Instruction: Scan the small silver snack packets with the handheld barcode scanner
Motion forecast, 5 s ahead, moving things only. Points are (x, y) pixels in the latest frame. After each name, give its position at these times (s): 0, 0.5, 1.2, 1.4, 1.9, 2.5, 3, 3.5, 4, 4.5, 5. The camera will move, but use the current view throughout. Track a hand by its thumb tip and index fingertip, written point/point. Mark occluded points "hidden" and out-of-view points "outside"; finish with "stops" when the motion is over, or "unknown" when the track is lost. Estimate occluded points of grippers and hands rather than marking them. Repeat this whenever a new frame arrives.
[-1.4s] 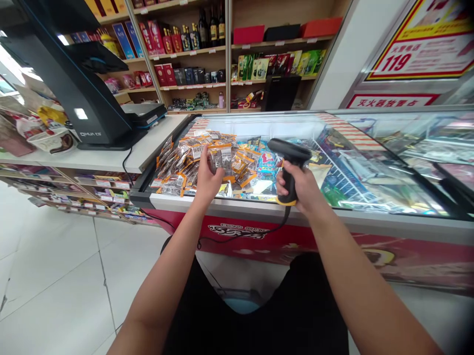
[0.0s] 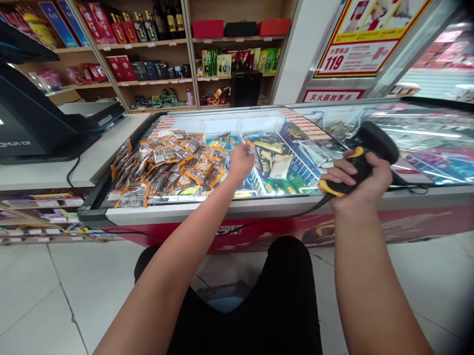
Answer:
black and yellow barcode scanner: (361, 158) (345, 144) (290, 142) (287, 150) (279, 158) (302, 141) (327, 133) (324, 136) (289, 154) (285, 157) (282, 162)
silver snack packet with orange edges: (249, 149) (295, 157) hidden hidden hidden hidden hidden hidden hidden hidden hidden
silver snack packet with orange edges: hidden hidden (200, 158) (210, 143) (233, 130) (244, 139) (275, 155) hidden hidden hidden hidden
silver snack packet with orange edges: hidden hidden hidden hidden hidden hidden hidden (219, 155) (245, 138) (246, 142) (240, 147)
left hand: (249, 155)/(253, 147) (306, 163)/(293, 154) (217, 168)/(211, 160) (218, 143)/(213, 141) (229, 125)/(238, 125) (245, 142)/(243, 129) (274, 169)/(276, 162) (235, 157)/(229, 149) (243, 137)/(245, 143) (243, 133)/(247, 131) (239, 138)/(239, 135)
right hand: (363, 155)/(359, 154) (354, 143)/(353, 152) (289, 139)/(283, 143) (283, 141)/(279, 151) (279, 147)/(269, 161) (312, 131)/(294, 143) (346, 133)/(335, 129) (343, 133)/(327, 132) (288, 141)/(280, 154) (283, 143)/(278, 157) (282, 149)/(278, 162)

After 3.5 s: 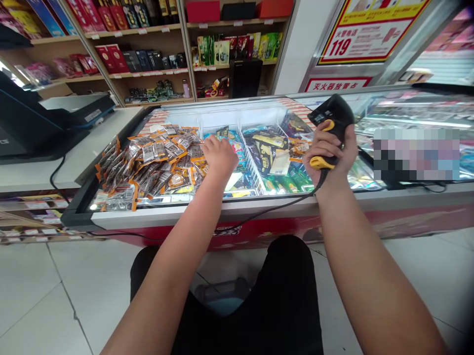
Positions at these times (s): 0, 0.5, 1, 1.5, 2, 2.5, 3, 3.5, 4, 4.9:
black and yellow barcode scanner: (331, 128) (292, 150) (287, 153) (283, 158) (285, 155) (323, 136) (323, 136) (315, 136) (286, 154) (311, 146)
silver snack packet with orange edges: (215, 151) (243, 132) (244, 136) (237, 141) (257, 147) (278, 154) (288, 149) (288, 149) hidden hidden
silver snack packet with orange edges: hidden hidden hidden hidden hidden hidden hidden (210, 151) (236, 137) (258, 145)
left hand: (233, 153)/(226, 144) (240, 131)/(242, 137) (241, 127)/(245, 124) (237, 132)/(236, 129) unknown
right hand: (353, 124)/(335, 124) (291, 134)/(281, 149) (285, 137)/(280, 153) (283, 144)/(279, 158) (288, 140)/(278, 156) (340, 123)/(321, 130) (341, 125)/(323, 126) (327, 122)/(311, 131) (288, 140)/(281, 155) (319, 130)/(311, 139)

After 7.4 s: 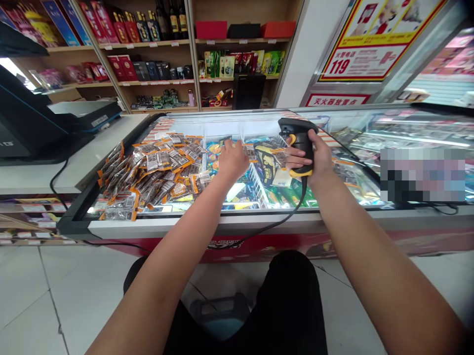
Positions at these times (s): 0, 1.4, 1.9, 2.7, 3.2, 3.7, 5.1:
black and yellow barcode scanner: (299, 142) (289, 148) (266, 151) (289, 139) (285, 141) (278, 148) (287, 141)
silver snack packet with orange edges: hidden (238, 135) (221, 140) (257, 153) hidden hidden hidden
silver snack packet with orange edges: hidden hidden hidden hidden (190, 144) (226, 143) (239, 155)
left hand: (242, 156)/(240, 144) (240, 150)/(234, 132) (222, 142)/(225, 139) (254, 169)/(259, 154) (210, 152)/(201, 143) (235, 141)/(215, 134) (245, 163)/(241, 157)
right hand: (304, 129)/(291, 141) (288, 130)/(280, 147) (260, 132)/(263, 151) (289, 120)/(280, 137) (289, 126)/(278, 139) (275, 133)/(276, 150) (288, 126)/(283, 139)

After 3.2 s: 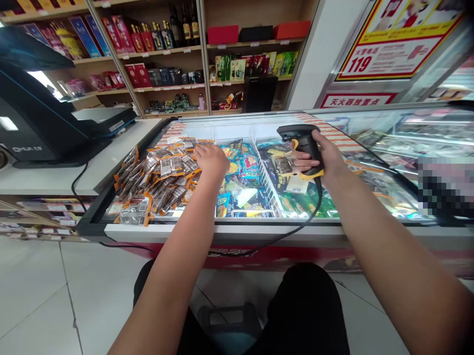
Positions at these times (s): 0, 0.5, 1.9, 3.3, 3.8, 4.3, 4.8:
black and yellow barcode scanner: (304, 147) (297, 154) (308, 147) (303, 147) (301, 149) (296, 156) (300, 150)
silver snack packet with orange edges: (203, 149) (239, 148) (252, 160) hidden hidden hidden hidden
silver snack packet with orange edges: hidden hidden hidden hidden (240, 149) (247, 136) (255, 140)
left hand: (222, 158)/(213, 148) (249, 146)/(228, 139) (258, 169)/(254, 162) (223, 154)/(218, 149) (243, 158)/(233, 153) (250, 147)/(244, 138) (256, 156)/(252, 141)
right hand: (311, 131)/(297, 145) (294, 138)/(295, 156) (309, 131)/(302, 144) (304, 130)/(294, 147) (302, 133)/(290, 150) (298, 138)/(289, 156) (305, 133)/(291, 151)

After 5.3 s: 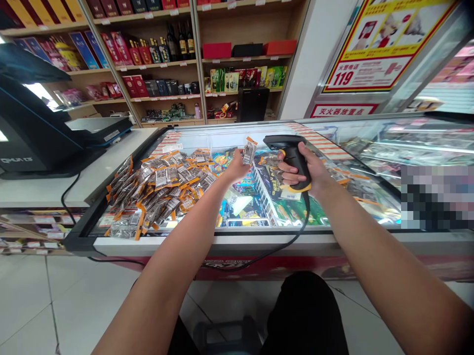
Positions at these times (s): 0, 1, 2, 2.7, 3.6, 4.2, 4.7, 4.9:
black and yellow barcode scanner: (293, 158) (296, 155) (284, 166) (291, 158) (295, 156) (299, 152) (297, 156) (291, 161)
silver snack packet with orange edges: (249, 151) (278, 168) hidden hidden hidden hidden hidden hidden
silver snack packet with orange edges: hidden hidden (234, 159) (247, 149) (248, 164) (278, 168) hidden hidden
silver snack packet with orange edges: hidden hidden hidden hidden hidden (220, 183) (232, 170) (241, 155)
left hand: (249, 166)/(247, 154) (275, 176)/(276, 164) (240, 168)/(230, 148) (247, 167)/(249, 150) (247, 165)/(245, 162) (278, 179)/(273, 165) (235, 183)/(231, 171) (245, 158)/(232, 153)
right hand: (295, 138)/(284, 157) (299, 139)/(287, 154) (283, 151)/(281, 168) (294, 140)/(282, 159) (299, 136)/(287, 155) (302, 134)/(288, 152) (298, 137)/(288, 155) (290, 142)/(285, 162)

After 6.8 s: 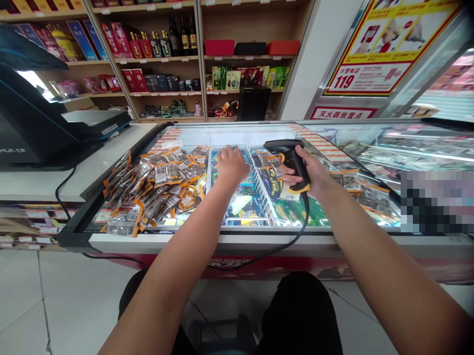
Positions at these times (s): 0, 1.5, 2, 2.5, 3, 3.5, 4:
black and yellow barcode scanner: (292, 161) (285, 169) (291, 163) (291, 161) (291, 161) (290, 162) (286, 168)
silver snack packet with orange edges: hidden (231, 144) (246, 163) (276, 179) hidden hidden hidden
left hand: (249, 163)/(235, 148) (229, 152)/(230, 149) (248, 171)/(248, 167) (275, 182)/(280, 169) (225, 170)/(226, 166) (237, 170)/(232, 166) unknown
right hand: (291, 142)/(284, 160) (283, 152)/(279, 170) (287, 143)/(287, 163) (290, 143)/(284, 159) (289, 143)/(282, 160) (287, 144)/(285, 162) (284, 152)/(280, 171)

